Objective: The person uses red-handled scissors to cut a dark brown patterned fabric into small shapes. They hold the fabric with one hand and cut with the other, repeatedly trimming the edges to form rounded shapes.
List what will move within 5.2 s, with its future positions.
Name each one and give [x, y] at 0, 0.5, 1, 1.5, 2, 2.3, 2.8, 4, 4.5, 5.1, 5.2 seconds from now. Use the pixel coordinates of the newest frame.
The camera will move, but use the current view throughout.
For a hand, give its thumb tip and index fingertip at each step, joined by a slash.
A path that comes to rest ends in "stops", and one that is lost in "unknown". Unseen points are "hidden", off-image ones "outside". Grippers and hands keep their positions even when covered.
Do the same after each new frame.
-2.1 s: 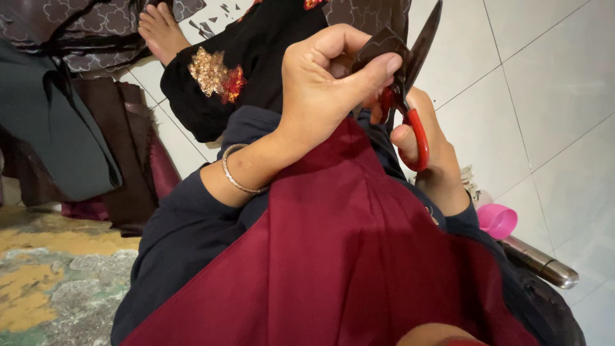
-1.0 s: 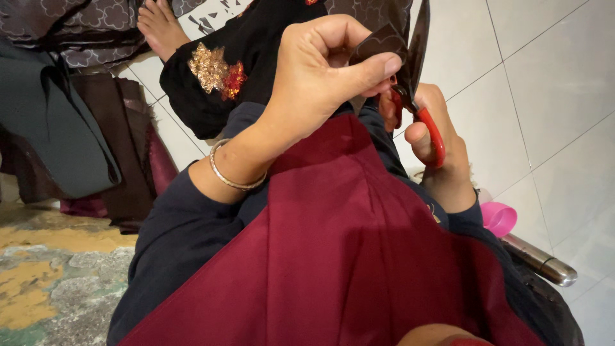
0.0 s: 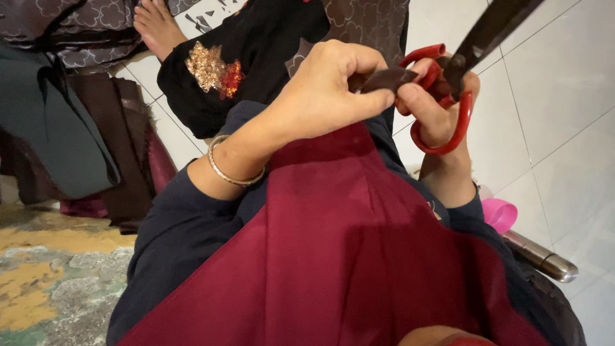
red-handled scissors: [455, 65] [409, 79] [390, 93] [387, 93] [377, 96] [373, 98] [360, 101] [356, 111] [370, 91] [394, 77] [388, 76]
small brown fabric cutout: [388, 80] [372, 53] [370, 51] [367, 51] [354, 52] [344, 54] [332, 57] [315, 65] [309, 50] outside outside
left hand: [388, 95]/[378, 95] [375, 60]/[377, 52] [376, 60]/[372, 59] [372, 62]/[368, 64] [359, 64]/[355, 65] [349, 67]/[343, 72] [338, 70]/[335, 71] [322, 77]/[319, 75] [317, 60]/[318, 54] outside outside
right hand: [411, 89]/[410, 90] [407, 127]/[379, 76] [390, 141]/[363, 90] [389, 145]/[360, 96] [388, 145]/[352, 106] [383, 147]/[350, 112] [371, 152]/[339, 107] [365, 160]/[336, 114] [368, 140]/[355, 115] [376, 100]/[379, 85] [374, 100]/[375, 88]

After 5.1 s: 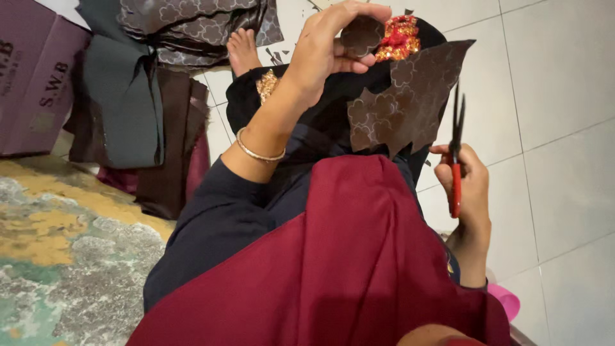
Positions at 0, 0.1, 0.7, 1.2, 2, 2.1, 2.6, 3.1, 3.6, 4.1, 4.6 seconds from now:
red-handled scissors: [455, 149] [449, 146] [442, 149] [430, 142] [440, 133] [440, 134] [445, 133] [450, 130] [447, 132] [506, 121] [512, 119]
small brown fabric cutout: [361, 36] [365, 27] [359, 2] [388, 28] [408, 7] [411, 4] outside outside outside outside outside
left hand: [342, 9]/[374, 13] [350, 4]/[382, 3] outside [416, 34]/[427, 19] [422, 16]/outside [425, 14]/outside [439, 6]/outside [456, 3]/outside [451, 5]/outside outside outside
right hand: [433, 165]/[435, 153] [431, 165]/[430, 154] [430, 163]/[422, 160] [414, 157]/[411, 156] [422, 163]/[420, 145] [425, 166]/[421, 146] [432, 162]/[424, 147] [438, 161]/[427, 152] [434, 159]/[435, 166] [498, 160]/[465, 146] [481, 164]/[492, 143]

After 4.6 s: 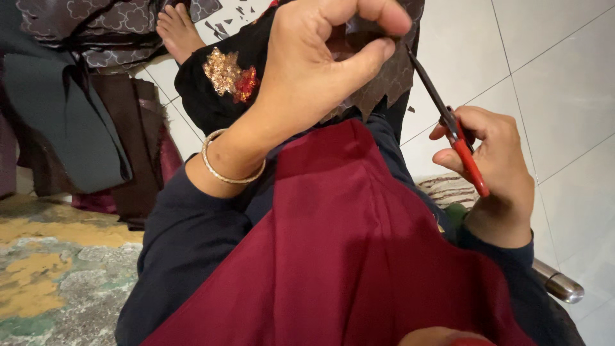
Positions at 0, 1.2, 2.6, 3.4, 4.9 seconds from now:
red-handled scissors: [450, 120] [460, 113] [470, 118] [474, 115] [571, 2]
small brown fabric cutout: [370, 34] [388, 9] [399, 26] [417, 21] [437, 11]
left hand: [379, 43]/[393, 31] [378, 44]/[414, 2] [375, 57]/[434, 12] [382, 50]/[453, 3] [444, 26]/outside
right hand: [428, 162]/[440, 137] [442, 159]/[453, 124] [450, 164]/[459, 128] [460, 162]/[489, 145] [458, 32]/[487, 21]

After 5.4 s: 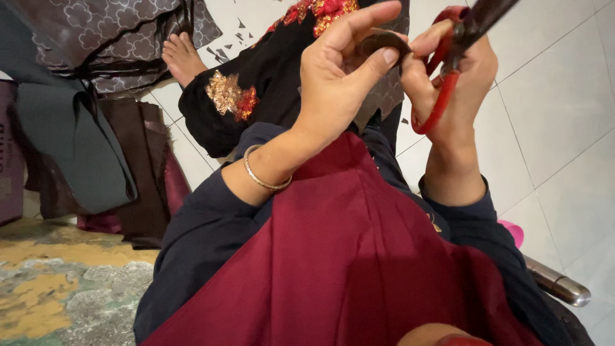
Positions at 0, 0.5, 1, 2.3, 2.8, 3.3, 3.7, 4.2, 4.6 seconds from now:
red-handled scissors: [461, 38] [428, 49] [411, 59] [444, 94] [467, 85] [494, 39] [511, 31] [464, 92] [433, 98]
small brown fabric cutout: [383, 42] [377, 65] [370, 66] [383, 90] [387, 92] [390, 108] [400, 100] [369, 20] outside
left hand: [393, 54]/[389, 13] [384, 69]/[389, 29] [375, 73]/[381, 46] [383, 94]/[395, 65] [384, 74]/[389, 74] [393, 94]/[388, 82] [385, 84]/[392, 77] [359, 22]/outside outside
right hand: [411, 53]/[425, 48] [396, 71]/[405, 69] [391, 76]/[400, 74] [388, 111]/[407, 103] [408, 107]/[422, 95] [419, 92]/[431, 83] [419, 71]/[437, 61] [425, 120]/[438, 109] [404, 137]/[435, 116]

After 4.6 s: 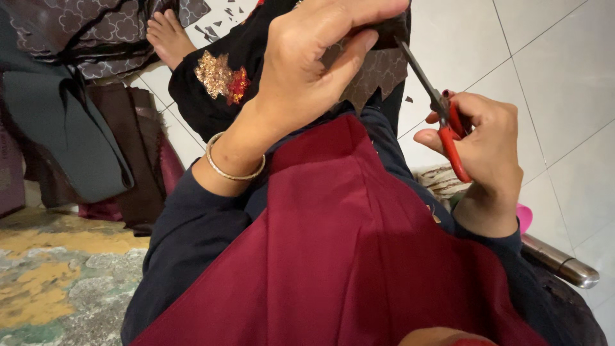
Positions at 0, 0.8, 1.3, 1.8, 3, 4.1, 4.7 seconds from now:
red-handled scissors: [439, 104] [441, 102] [441, 105] [443, 116] [444, 112] [473, 59] [429, 93]
small brown fabric cutout: [386, 32] [360, 34] [365, 33] [369, 48] [382, 64] [403, 62] [403, 66]
left hand: [372, 30]/[395, 5] [367, 34]/[371, 17] [371, 34]/[374, 25] [374, 52]/[376, 41] [383, 49]/[388, 38] [404, 59]/[409, 53] [406, 62]/[406, 57]
right hand: [412, 139]/[440, 119] [415, 133]/[458, 127] [416, 137]/[457, 128] [418, 152]/[453, 136] [418, 149]/[440, 126] [442, 76]/[431, 71] [441, 148]/[394, 104]

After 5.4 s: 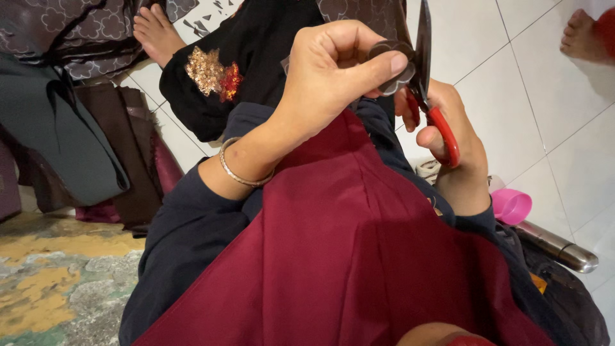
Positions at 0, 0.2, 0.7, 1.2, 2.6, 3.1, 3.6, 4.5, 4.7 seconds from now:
red-handled scissors: [421, 88] [421, 88] [461, 55] [472, 28] [443, 3] [470, 45] [457, 56] [459, 87] [438, 83]
small brown fabric cutout: [392, 65] [392, 65] [407, 76] [411, 41] [384, 23] hidden hidden hidden hidden
brown patterned fabric sheet: [363, 12] [363, 12] [363, 12] [363, 12] [363, 12] [363, 12] [363, 12] [442, 118] [409, 111]
left hand: [398, 60]/[392, 60] [397, 59]/[391, 59] [400, 56]/[402, 68] [380, 22]/[396, 40] [365, 12]/[375, 11] unknown
right hand: [434, 141]/[401, 110] [434, 137]/[407, 114] [419, 84]/[410, 81] [423, 59]/[410, 64] [402, 33]/[399, 45] [439, 58]/[434, 65] [429, 69]/[429, 75] [427, 97]/[414, 95] [412, 104]/[402, 99]

